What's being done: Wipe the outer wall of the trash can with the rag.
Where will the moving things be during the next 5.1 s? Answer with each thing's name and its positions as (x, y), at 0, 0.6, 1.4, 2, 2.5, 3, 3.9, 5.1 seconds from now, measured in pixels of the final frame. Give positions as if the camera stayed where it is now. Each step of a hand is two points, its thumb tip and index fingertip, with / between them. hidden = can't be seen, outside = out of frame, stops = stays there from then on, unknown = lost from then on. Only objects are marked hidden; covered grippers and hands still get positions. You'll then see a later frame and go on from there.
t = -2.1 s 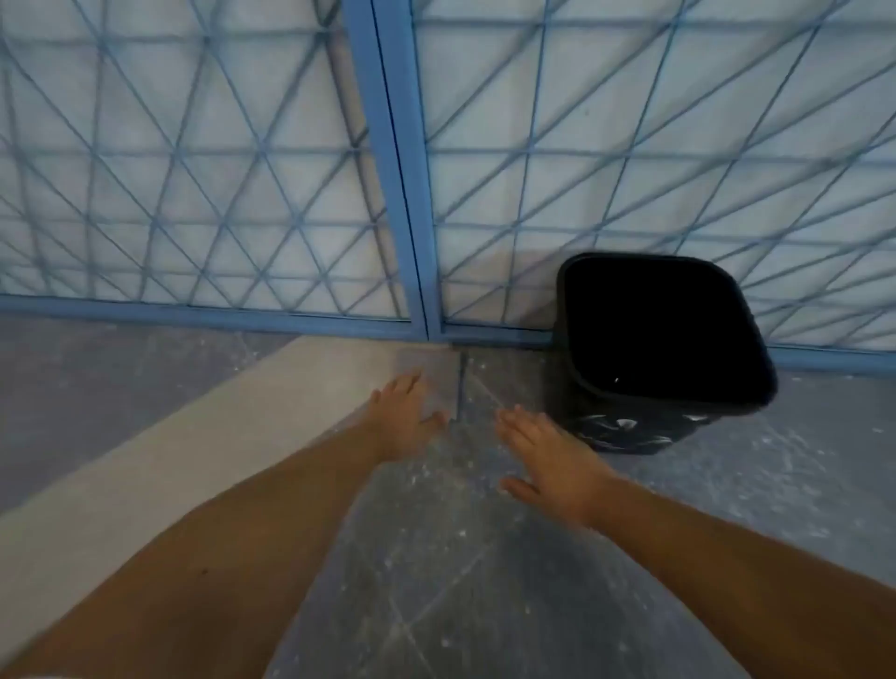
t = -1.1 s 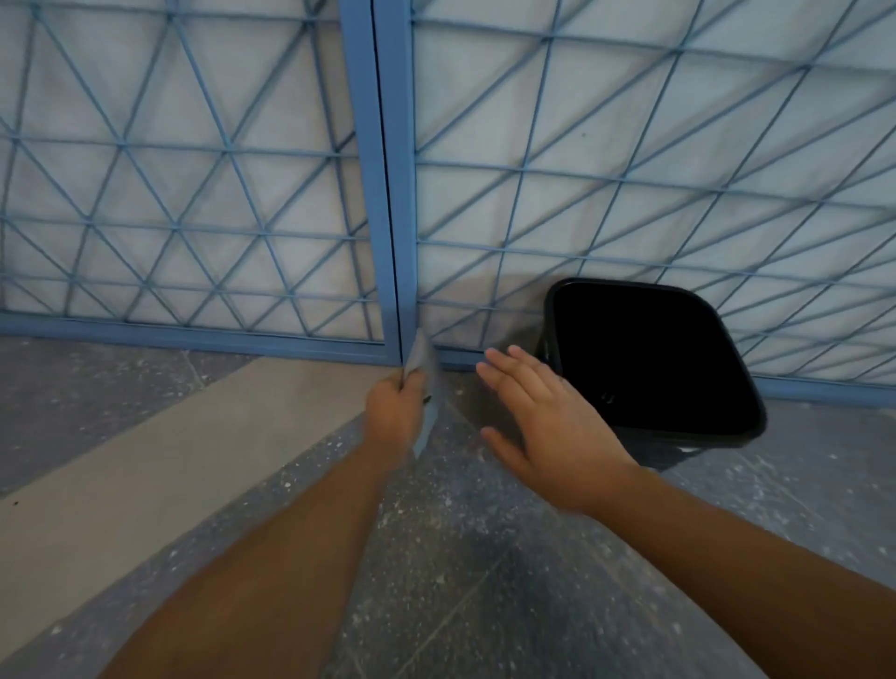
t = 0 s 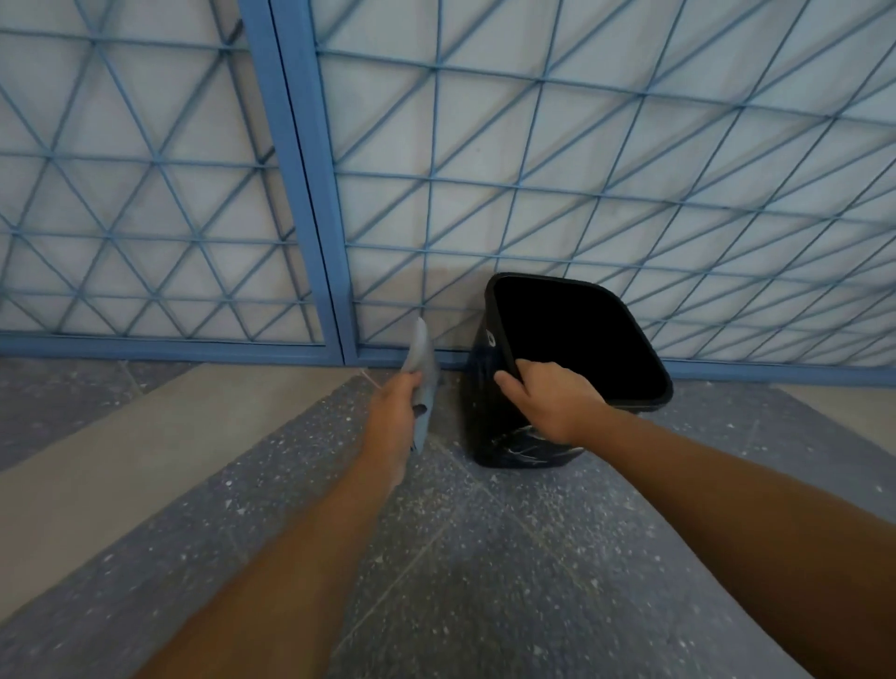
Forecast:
gray rag: (421, 381) (538, 343) (506, 330) (498, 329) (470, 333) (460, 367) (453, 381) (449, 367)
black trash can: (563, 364) (582, 375) (588, 373) (585, 375) (569, 376) (561, 380) (548, 376) (550, 377)
left hand: (415, 377)/(429, 383) (543, 325)/(532, 312) (531, 336)/(511, 324) (522, 332)/(504, 323) (473, 350)/(504, 357) (461, 379)/(494, 386) (455, 379)/(471, 375) (452, 363)/(464, 361)
right hand: (496, 371)/(514, 393) (554, 373)/(570, 404) (520, 379)/(535, 398) (511, 384)/(528, 406) (490, 403)/(509, 418) (475, 408)/(490, 422) (476, 425)/(500, 435) (475, 429)/(496, 435)

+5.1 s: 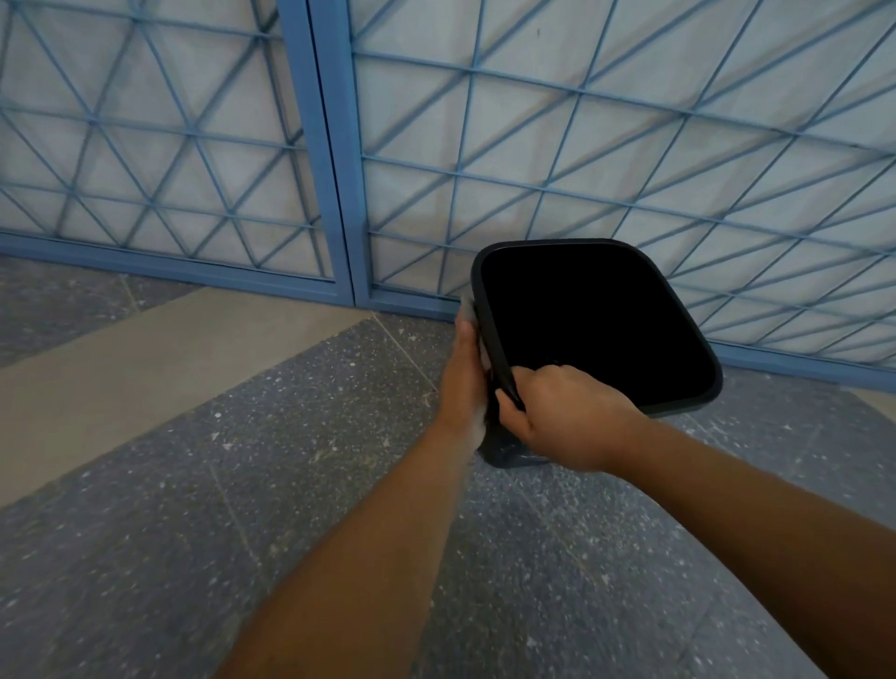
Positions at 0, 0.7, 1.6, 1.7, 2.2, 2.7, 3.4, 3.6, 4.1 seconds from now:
gray rag: (469, 316) (470, 321) (468, 312) (468, 325) (468, 302) (465, 327) (468, 327) (468, 341) (466, 334)
left hand: (472, 310)/(487, 312) (484, 315)/(495, 317) (476, 324)/(497, 320) (473, 333)/(499, 329) (479, 309)/(504, 310) (476, 329)/(486, 324) (485, 324)/(485, 325) (468, 341)/(494, 340) (467, 332)/(500, 326)

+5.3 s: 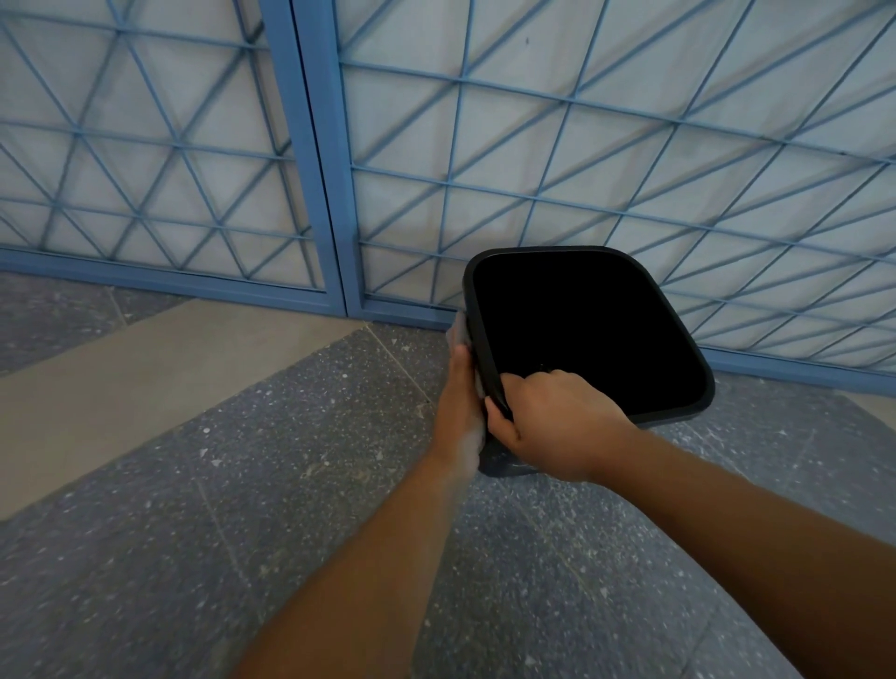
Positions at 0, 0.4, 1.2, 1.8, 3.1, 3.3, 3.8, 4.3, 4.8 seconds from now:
gray rag: (458, 335) (456, 314) (461, 342) (462, 348) (456, 331) (460, 326) (456, 312) (457, 332) (461, 359)
left hand: (466, 333)/(490, 330) (466, 328)/(496, 332) (477, 337)/(481, 333) (474, 333)/(476, 330) (463, 331)/(485, 328) (470, 323)/(472, 319) (471, 312)/(492, 321) (468, 326)/(483, 324) (479, 356)/(473, 334)

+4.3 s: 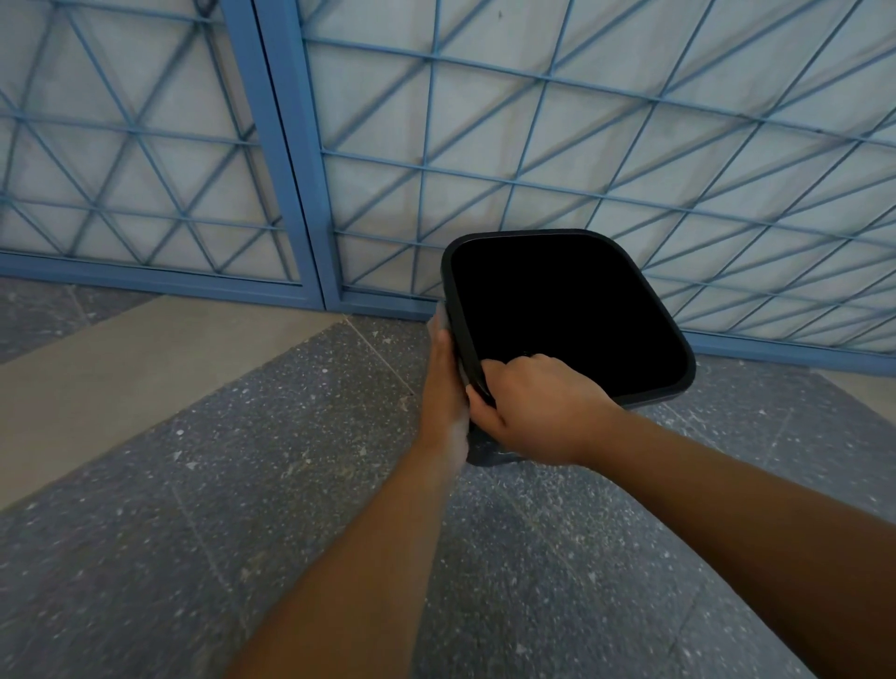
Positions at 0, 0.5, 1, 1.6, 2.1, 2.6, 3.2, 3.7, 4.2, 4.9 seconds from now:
gray rag: (438, 322) (443, 349) (447, 336) (448, 367) (442, 373) (438, 369) (433, 342) stops
left hand: (449, 315)/(464, 313) (460, 345)/(454, 324) (466, 340)/(454, 315) (461, 368)/(456, 354) (445, 364)/(450, 350) (443, 362)/(442, 340) (429, 337)/(464, 332) (448, 343)/(454, 339) (438, 341)/(468, 333) (442, 341)/(454, 325)

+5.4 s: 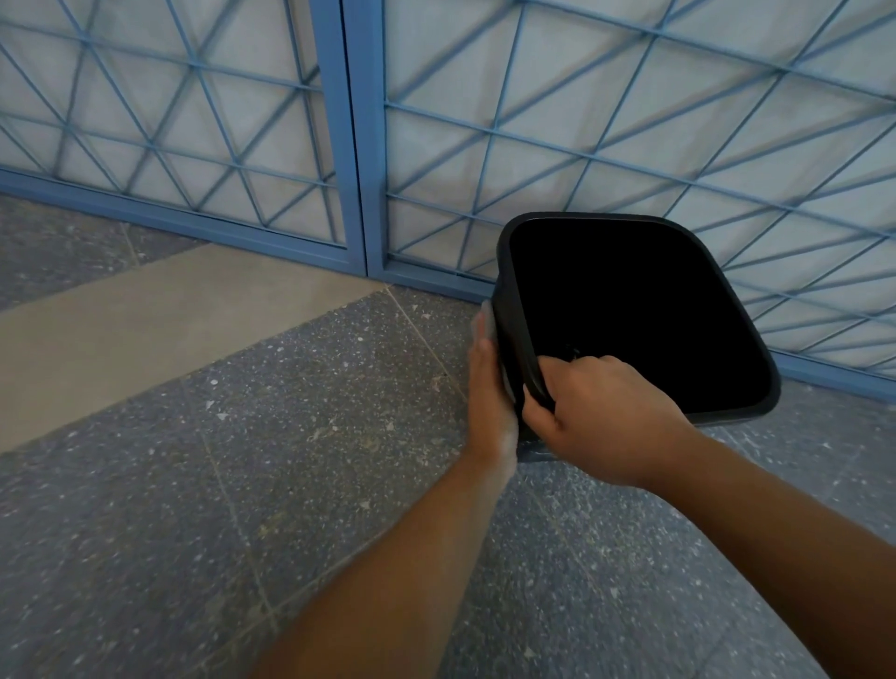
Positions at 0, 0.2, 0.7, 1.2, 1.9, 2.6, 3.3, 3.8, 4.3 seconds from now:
left hand: (490, 320)/(499, 310) (486, 325)/(505, 319) (493, 331)/(502, 309) (494, 304)/(506, 299) (495, 305)/(520, 317) (495, 319)/(519, 320) (503, 315)/(520, 317) (489, 328)/(526, 333) (499, 318)/(529, 328)

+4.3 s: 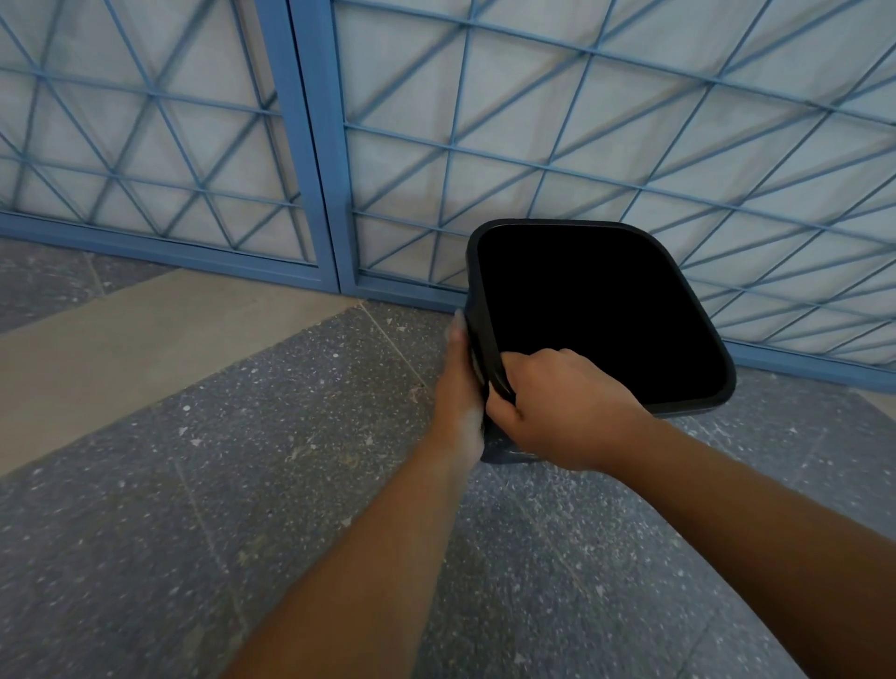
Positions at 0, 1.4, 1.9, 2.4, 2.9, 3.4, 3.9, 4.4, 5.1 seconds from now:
gray rag: (458, 328) (457, 339) (450, 362) (455, 344) (466, 381) (436, 378) (417, 371) (386, 385) (436, 369)
black trash can: (591, 330) (583, 329) (580, 329) (581, 328) (579, 331) (577, 340) (599, 382) (568, 357) (601, 353)
left hand: (469, 326)/(501, 334) (457, 340)/(462, 322) (445, 352)/(480, 341) (453, 329)/(481, 332) (470, 377)/(468, 341) (435, 332)/(471, 357) (411, 314)/(430, 318) (377, 340)/(395, 356) (423, 337)/(447, 339)
right hand: (481, 383)/(511, 394) (475, 385)/(503, 395) (475, 387)/(505, 396) (476, 390)/(507, 400) (468, 377)/(509, 405) (460, 365)/(498, 392) (478, 343)/(475, 327) (492, 273)/(493, 256) (498, 400)/(544, 424)

